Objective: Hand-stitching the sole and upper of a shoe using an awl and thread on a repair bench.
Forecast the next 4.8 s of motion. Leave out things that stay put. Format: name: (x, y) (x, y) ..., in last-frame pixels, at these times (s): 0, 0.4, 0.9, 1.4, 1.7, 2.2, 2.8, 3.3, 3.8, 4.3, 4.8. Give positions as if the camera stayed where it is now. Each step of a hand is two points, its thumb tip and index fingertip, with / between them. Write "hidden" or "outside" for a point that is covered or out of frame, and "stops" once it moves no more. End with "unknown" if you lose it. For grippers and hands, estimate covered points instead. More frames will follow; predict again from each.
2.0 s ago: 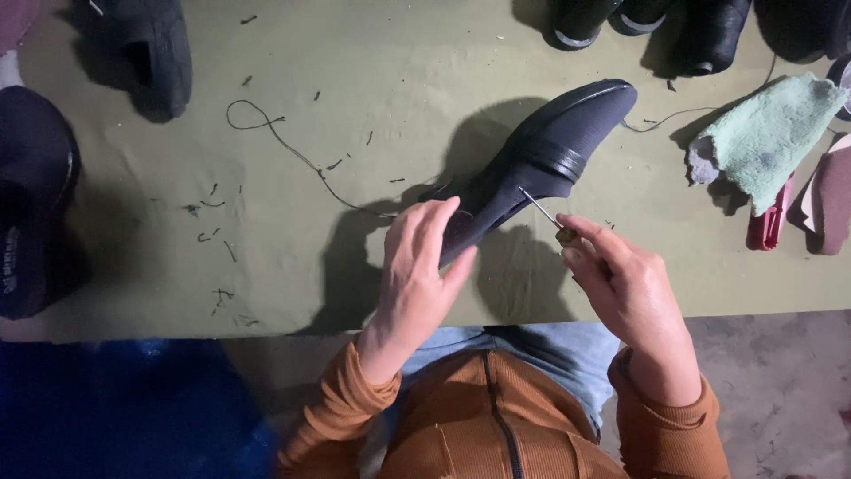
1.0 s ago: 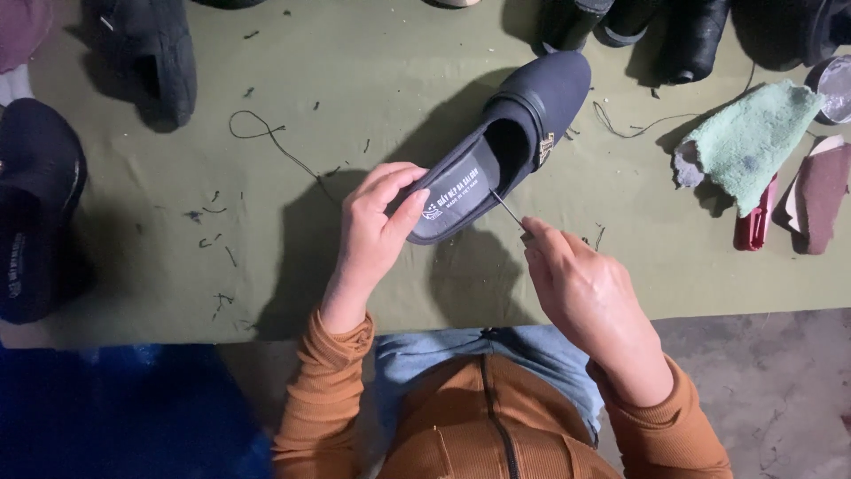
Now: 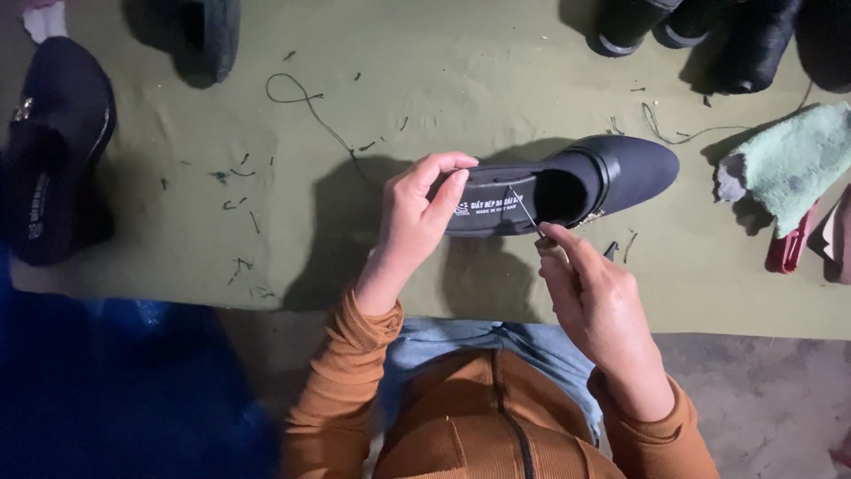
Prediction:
dark navy slip-on shoe: (545, 189) (540, 194) (543, 202) (544, 200) (543, 199) (542, 199) (526, 205) (540, 194) (546, 192) (546, 190) (539, 199)
wooden-handled awl: (547, 245) (538, 251) (537, 267) (537, 262) (545, 249) (544, 247) (548, 208) (591, 212) (568, 214) (563, 209) (552, 189)
left hand: (462, 173)/(473, 165) (458, 179)/(469, 171) (454, 199)/(466, 191) (460, 202)/(472, 191) (460, 199)/(472, 191) (459, 201)/(471, 193) (460, 202)/(467, 192) (461, 192)/(468, 185) stops
right hand: (549, 262)/(543, 226) (541, 268)/(535, 232) (544, 284)/(537, 253) (543, 281)/(539, 246) (550, 270)/(557, 232) (550, 262)/(550, 239) (575, 199)/(548, 198) (606, 229)/(595, 203) (574, 219)/(580, 206) (579, 208)/(569, 205) (589, 181)/(556, 182)

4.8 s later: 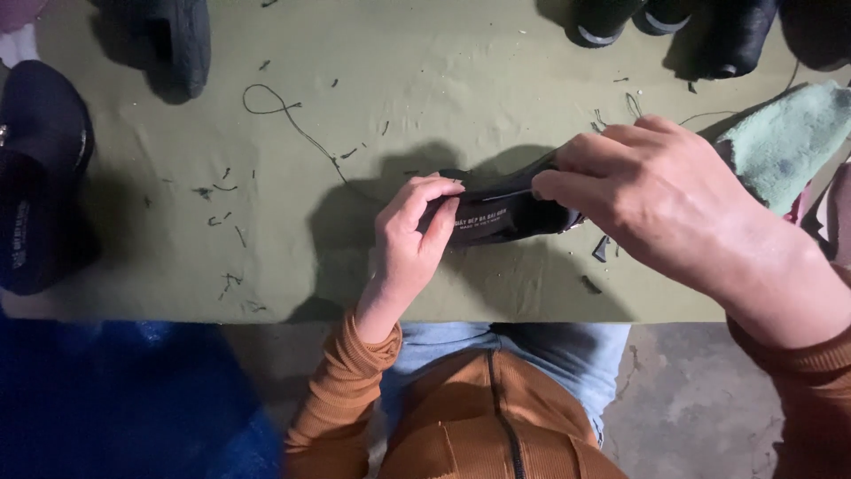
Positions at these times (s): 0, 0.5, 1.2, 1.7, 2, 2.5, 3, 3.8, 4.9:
dark navy slip-on shoe: (525, 200) (521, 206) (523, 200) (525, 197) (534, 202) (530, 199) (535, 189) (543, 190) (543, 185)
wooden-handled awl: (537, 190) (534, 195) (553, 193) (567, 200) (561, 196) (581, 192) (577, 231) (531, 254) (521, 251)
left hand: (450, 198)/(456, 191) (452, 201)/(458, 192) (454, 195)/(464, 190) (455, 192)/(465, 187) (458, 190)/(465, 185) (454, 191)/(460, 184) (465, 187)/(473, 173) (475, 185)/(481, 175) (476, 188)/(479, 178)
right hand: (574, 179)/(540, 183) (588, 169)/(544, 187) (565, 189)/(569, 192) (574, 192)/(592, 194) (569, 201)/(571, 186) (600, 199)/(605, 182) (594, 252)/(596, 222) (544, 280)/(538, 240) (530, 281)/(527, 240)

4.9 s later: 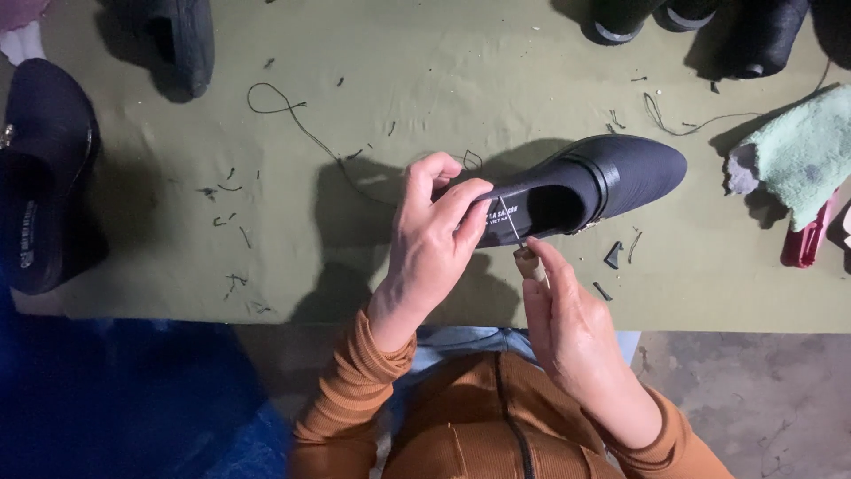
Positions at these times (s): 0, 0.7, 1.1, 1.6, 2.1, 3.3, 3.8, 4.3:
dark navy slip-on shoe: (551, 194) (552, 198) (551, 209) (551, 209) (580, 137) (578, 145) stops
wooden-handled awl: (527, 259) (516, 274) (519, 277) (520, 279) (538, 220) (544, 223) (535, 226) (538, 218)
left hand: (480, 196)/(484, 186) (473, 210)/(482, 208) (474, 229)/(480, 227) (477, 230)/(483, 227) (506, 151)/(513, 152) (499, 167)/(505, 162) (493, 172)/(500, 167) (493, 175)/(503, 170)
right hand: (535, 290)/(533, 248) (520, 297)/(515, 256) (517, 302)/(526, 266) (515, 302)/(522, 267) (533, 243)/(536, 212) (540, 242)/(551, 209) (530, 238)/(532, 213) (528, 233)/(545, 204)

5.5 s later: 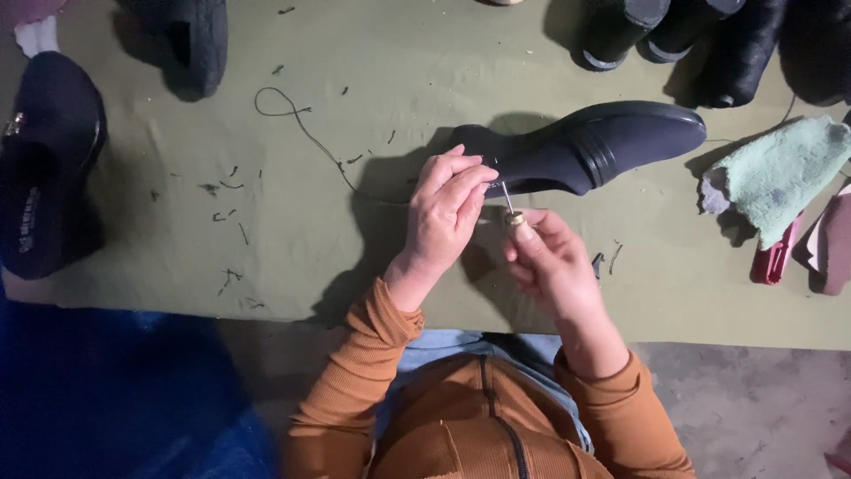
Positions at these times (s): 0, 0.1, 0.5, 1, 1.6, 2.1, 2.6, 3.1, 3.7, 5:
dark navy slip-on shoe: (565, 152) (562, 151) (562, 155) (570, 201) (552, 196) (550, 203) (554, 203) stops
wooden-handled awl: (516, 222) (514, 221) (515, 216) (520, 246) (513, 250) (507, 264) stops
left hand: (484, 181)/(495, 174) (485, 181)/(496, 174) (490, 181)/(498, 177) (505, 204)/(503, 200) (488, 218)/(490, 212) (487, 227)/(474, 227) (491, 227)/(479, 227) (489, 224)/(483, 219) (472, 227)/(470, 201) (473, 169)/(487, 186)
right hand: (522, 225)/(512, 214) (518, 224)/(512, 216) (518, 222)/(508, 209) (534, 252)/(516, 242) (517, 260)/(502, 241) (517, 270)/(497, 259) (509, 278)/(519, 255) (508, 277)/(505, 253) stops

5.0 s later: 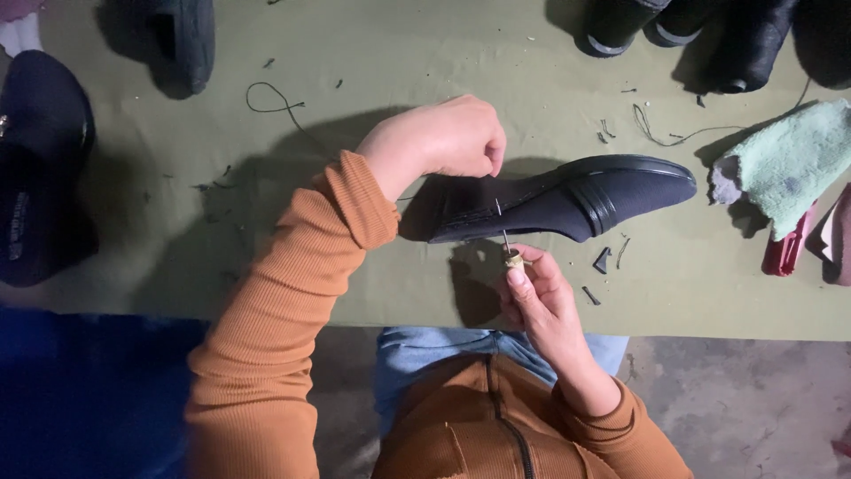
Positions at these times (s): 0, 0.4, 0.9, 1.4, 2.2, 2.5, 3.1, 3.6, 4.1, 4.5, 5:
black stitching thread: (323, 153) (331, 155) (336, 160) (336, 159) (318, 142) (328, 149) (336, 158) stops
left hand: (473, 165)/(488, 182) (476, 158)/(478, 173) (478, 152)/(477, 166) (486, 166)/(493, 177) (443, 163)/(477, 180) (433, 160)/(471, 181) (483, 165)/(490, 196) (470, 174)/(474, 203) (503, 178)/(500, 203) (488, 163)/(490, 193) (484, 176)/(484, 212)

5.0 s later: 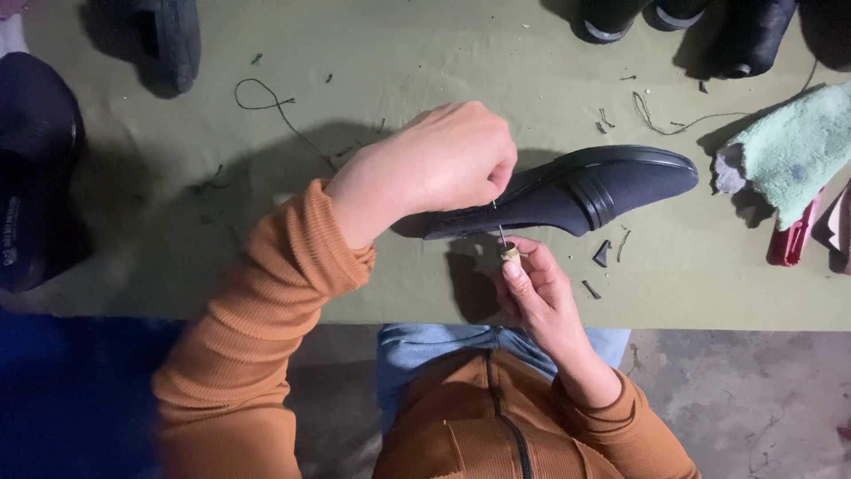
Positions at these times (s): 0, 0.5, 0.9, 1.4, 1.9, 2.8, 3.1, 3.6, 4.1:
wooden-handled awl: (509, 254) (510, 254) (509, 254) (511, 257) (510, 256) (514, 278) (525, 281) (523, 268) (524, 279)
left hand: (478, 173)/(478, 210) (486, 170)/(493, 188) (473, 190)/(482, 197) (477, 220)/(486, 209) (490, 229)/(490, 212) (489, 223)/(489, 213) (488, 219)/(489, 211) (491, 211)/(487, 202) (491, 208)/(489, 198)
right hand: (511, 266)/(499, 240) (509, 264)/(498, 242) (510, 268)/(498, 242) (514, 268)/(496, 249) (506, 275)/(516, 246) (511, 293)/(508, 265) (538, 288)/(509, 275) (518, 284)/(536, 255) (534, 294)/(512, 277)

